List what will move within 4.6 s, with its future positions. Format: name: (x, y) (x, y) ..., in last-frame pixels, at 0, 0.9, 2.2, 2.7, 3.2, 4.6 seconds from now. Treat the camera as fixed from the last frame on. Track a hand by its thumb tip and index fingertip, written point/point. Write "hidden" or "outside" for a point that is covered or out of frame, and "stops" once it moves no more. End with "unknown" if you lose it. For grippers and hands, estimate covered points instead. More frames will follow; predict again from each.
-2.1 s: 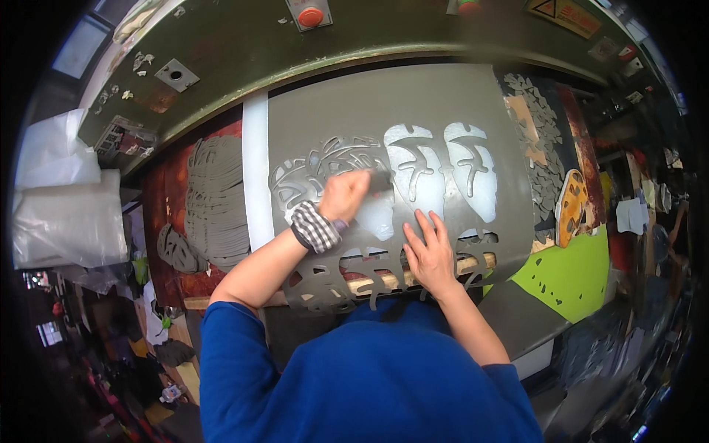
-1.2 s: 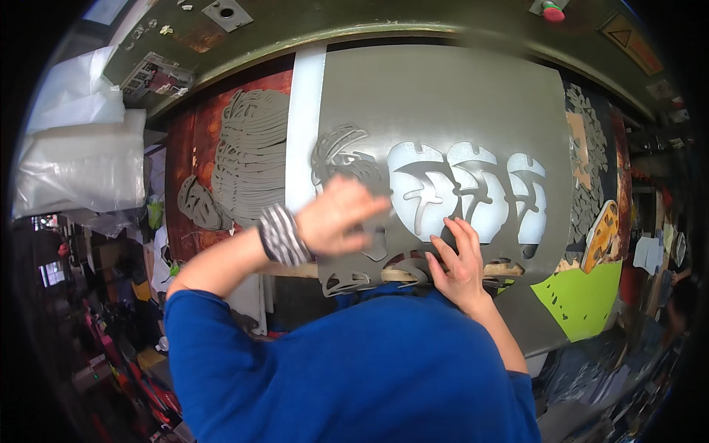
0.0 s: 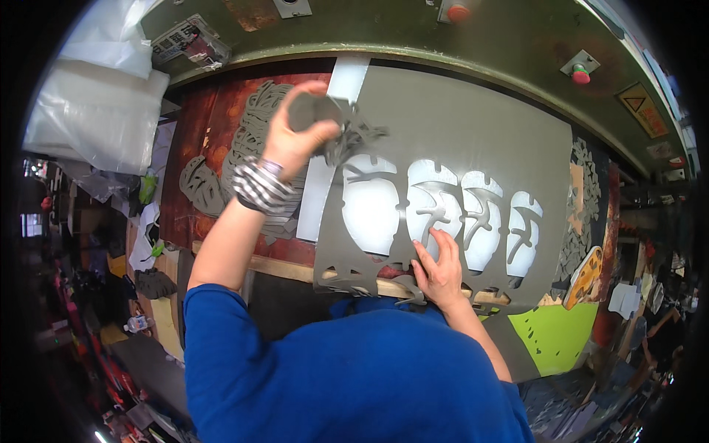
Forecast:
large grey material sheet: (454, 183) (454, 183) (483, 211) (468, 198) (460, 194) (452, 141)
bunch of grey cut-out shoe pieces: (336, 124) (151, 149) hidden hidden (204, 186) (204, 186)
sliding press table with white cutting board: (410, 177) (410, 177) (410, 177) (410, 177) (410, 177) (419, 148)
left hand: (335, 126)/(324, 87) (136, 125)/(132, 126) (364, 185)/(356, 156) (345, 193)/(344, 166) (380, 211)/(370, 180) (342, 156)/(335, 166)
right hand: (417, 261)/(417, 244) (448, 243)/(447, 230) (551, 284)/(574, 288) (576, 309)/(575, 294) (573, 293)/(571, 269) (575, 133)/(610, 144)

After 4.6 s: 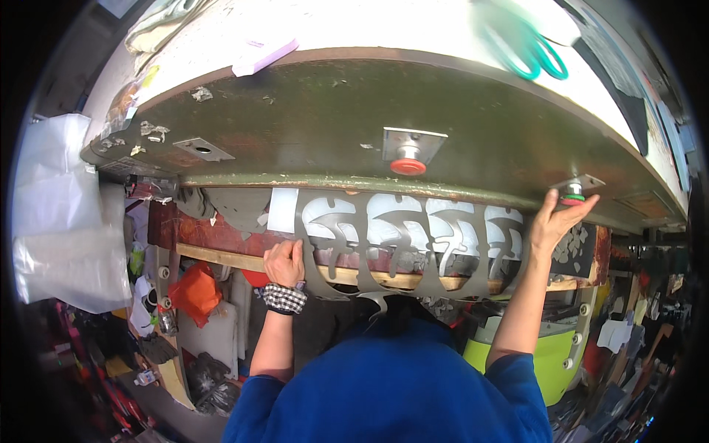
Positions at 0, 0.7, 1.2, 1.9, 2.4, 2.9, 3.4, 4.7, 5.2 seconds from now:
orange shoe-shaped cutting die: hidden (320, 197) (332, 246) (446, 265) (401, 218) (401, 218) (401, 218) (477, 270) (459, 260)
large grey material sheet: (410, 216) (425, 238) (429, 276) (397, 283) (413, 259) (412, 217) (425, 226) (424, 258) (424, 258)
bunch of grey cut-out shoe pieces: hidden hidden hidden (340, 272) (339, 233) hidden hidden (355, 244) (362, 243)
sliding press table with white cutting board: (382, 216) (403, 219) (396, 264) (363, 275) (377, 251) (384, 221) (413, 224) (389, 255) (389, 255)
left hand: (299, 242)/(294, 252) (268, 253)/(262, 242) (296, 293)/(295, 280) (317, 269)/(316, 270) (281, 283)/(276, 281) (293, 224)/(287, 235) (275, 228)/(274, 231) (362, 261)/(353, 269) (334, 262)/(326, 241)
right hand: (549, 192)/(592, 198) (500, 239)/(512, 230) (327, 304)/(349, 261) (422, 312)/(470, 266) (405, 247)/(462, 206) (546, 190)/(589, 205) (523, 254)/(522, 259) (468, 309)/(499, 283) (444, 301)/(487, 274)

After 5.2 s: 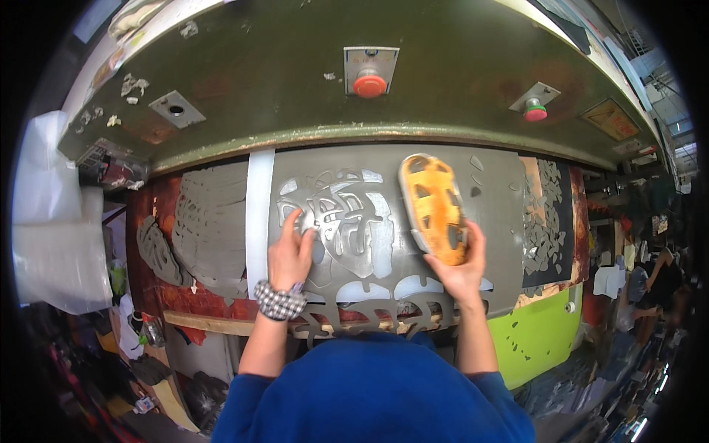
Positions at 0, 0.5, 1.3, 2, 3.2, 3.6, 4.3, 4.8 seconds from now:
orange shoe-shaped cutting die: (434, 209) (420, 153) (420, 153) (405, 199) (548, 298) (543, 300) (543, 282) (481, 229)
large grey material sheet: (399, 221) (383, 192) (395, 180) (413, 234) (413, 234) (413, 234) (416, 224) (402, 223)
bunch of grey cut-out shoe pieces: (336, 221) (309, 200) (309, 200) (309, 200) (319, 231) (311, 223) stops
sliding press table with white cutting board: (366, 227) (359, 201) (361, 183) (381, 230) stops
left hand: (308, 234)/(297, 215) (263, 234)/(258, 237) (240, 194)/(245, 200) (225, 288)/(219, 284) (300, 210)/(310, 219) (360, 211)/(355, 181) (464, 369)/(475, 360) (244, 276)/(237, 270)
right hand: (428, 257)/(466, 220) (505, 128)/(543, 129) (494, 192)/(499, 196) (394, 243)/(424, 217) (550, 321)/(539, 295) (545, 322)/(535, 300) (546, 304)/(537, 289) (463, 265)/(499, 247)

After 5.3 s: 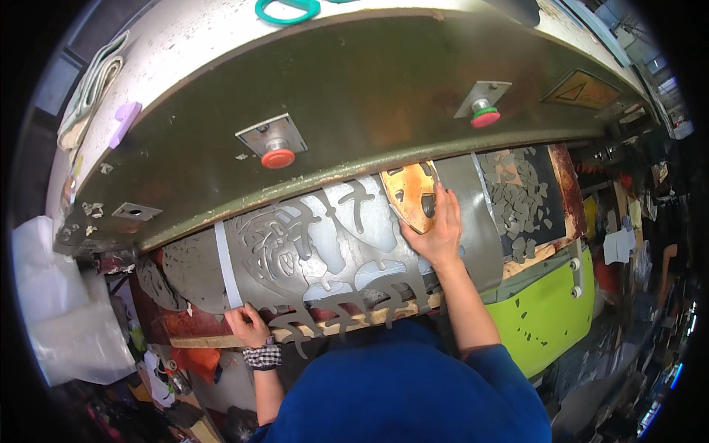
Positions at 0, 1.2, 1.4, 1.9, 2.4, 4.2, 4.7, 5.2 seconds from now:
orange shoe-shaped cutting die: (411, 193) (394, 163) (394, 163) (407, 202) (432, 225) (549, 261) stops
large grey material sheet: (360, 227) (346, 197) (356, 201) (364, 231) (379, 248) stops
bunch of grey cut-out shoe pieces: (273, 246) (273, 246) (273, 246) (273, 246) (273, 246) (306, 281) (309, 285) (222, 210)
sliding press table with white cutting board: (354, 233) (332, 197) (340, 195) (358, 227) (349, 244) stops
left hand: (246, 304)/(246, 313) (222, 249)/(224, 255) (223, 259)/(227, 265) (236, 333)/(237, 328) (397, 218)/(406, 234) (329, 321)/(337, 305) (331, 319)/(338, 305) (233, 260)/(217, 234)
right hand: (409, 220)/(441, 183) (464, 183)/(475, 182) (473, 206)/(477, 203) (401, 255)/(431, 223) (440, 266)/(452, 237) (366, 315)/(363, 294) (360, 312)/(362, 282) (339, 333)/(340, 301)

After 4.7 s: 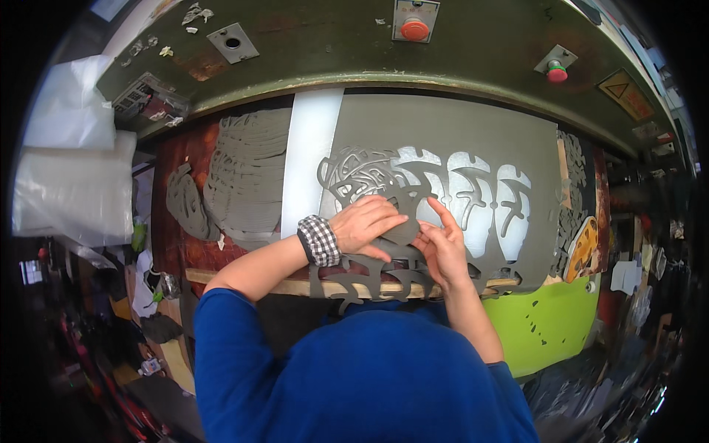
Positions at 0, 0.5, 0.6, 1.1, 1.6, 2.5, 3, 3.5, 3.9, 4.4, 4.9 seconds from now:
orange shoe-shaped cutting die: (582, 249) (582, 249) (582, 249) (582, 249) (582, 249) (582, 249) (582, 249) (582, 249) (576, 231) (578, 227) (579, 244)
large grey material sheet: (443, 183) (443, 183) (443, 183) (443, 183) (443, 183) (443, 183) (445, 173) (445, 172) (417, 181) (414, 183) (415, 175)
bunch of grey cut-out shoe pieces: (371, 190) (330, 66) (318, 119) (356, 192) (294, 151) (139, 164) (186, 184) stops
left hand: (389, 227)/(405, 210) (340, 102)/(338, 71) (356, 189)/(376, 159) (352, 265)/(363, 231) (235, 157)/(255, 140) (120, 155)/(123, 152) (204, 204)/(202, 187) (375, 166)/(369, 133) (326, 215)/(314, 185) (327, 212)/(315, 183) (313, 209)/(307, 181)
right hand: (421, 226)/(425, 201) (391, 247)/(400, 213) (389, 250)/(394, 212) (369, 234)/(364, 191) (381, 231)/(387, 202) (440, 216)/(441, 196) (473, 213)/(474, 196) (526, 216)/(534, 204) (554, 243)/(573, 242) (559, 238)/(582, 232) (582, 274)/(573, 241)

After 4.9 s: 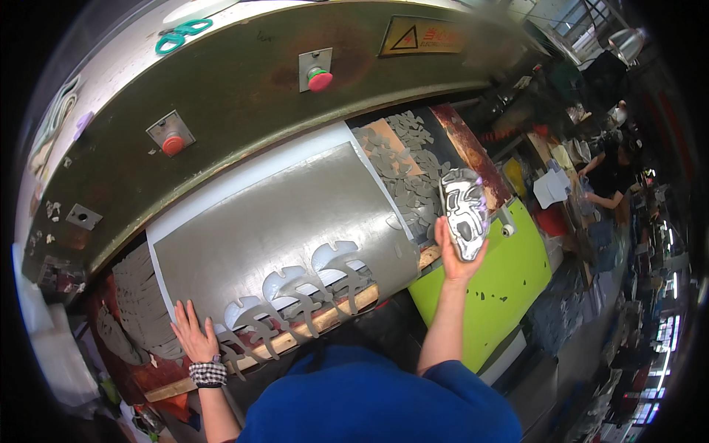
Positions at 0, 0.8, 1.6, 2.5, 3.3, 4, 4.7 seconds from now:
orange shoe-shaped cutting die: (464, 214) (250, 243) (199, 241) hidden (197, 259) (225, 249) (266, 250)
large grey material sheet: (282, 244) (282, 244) (268, 238) (247, 211) (254, 263) stops
sliding press table with white cutting board: (282, 244) (282, 244) (273, 251) (254, 233) (266, 261) stops
left hand: (205, 322)/(187, 302) (218, 316)/(196, 299) (190, 300)/(177, 284) (164, 272)/(170, 277) (198, 303)/(183, 288) (190, 277)/(196, 287) (185, 278)/(189, 292)
right hand: (489, 236)/(461, 213) (276, 290)/(283, 233) (250, 216)/(258, 173) (334, 170)/(354, 143) (223, 289)/(213, 244) (251, 265)/(254, 234) (295, 288)/(302, 235)

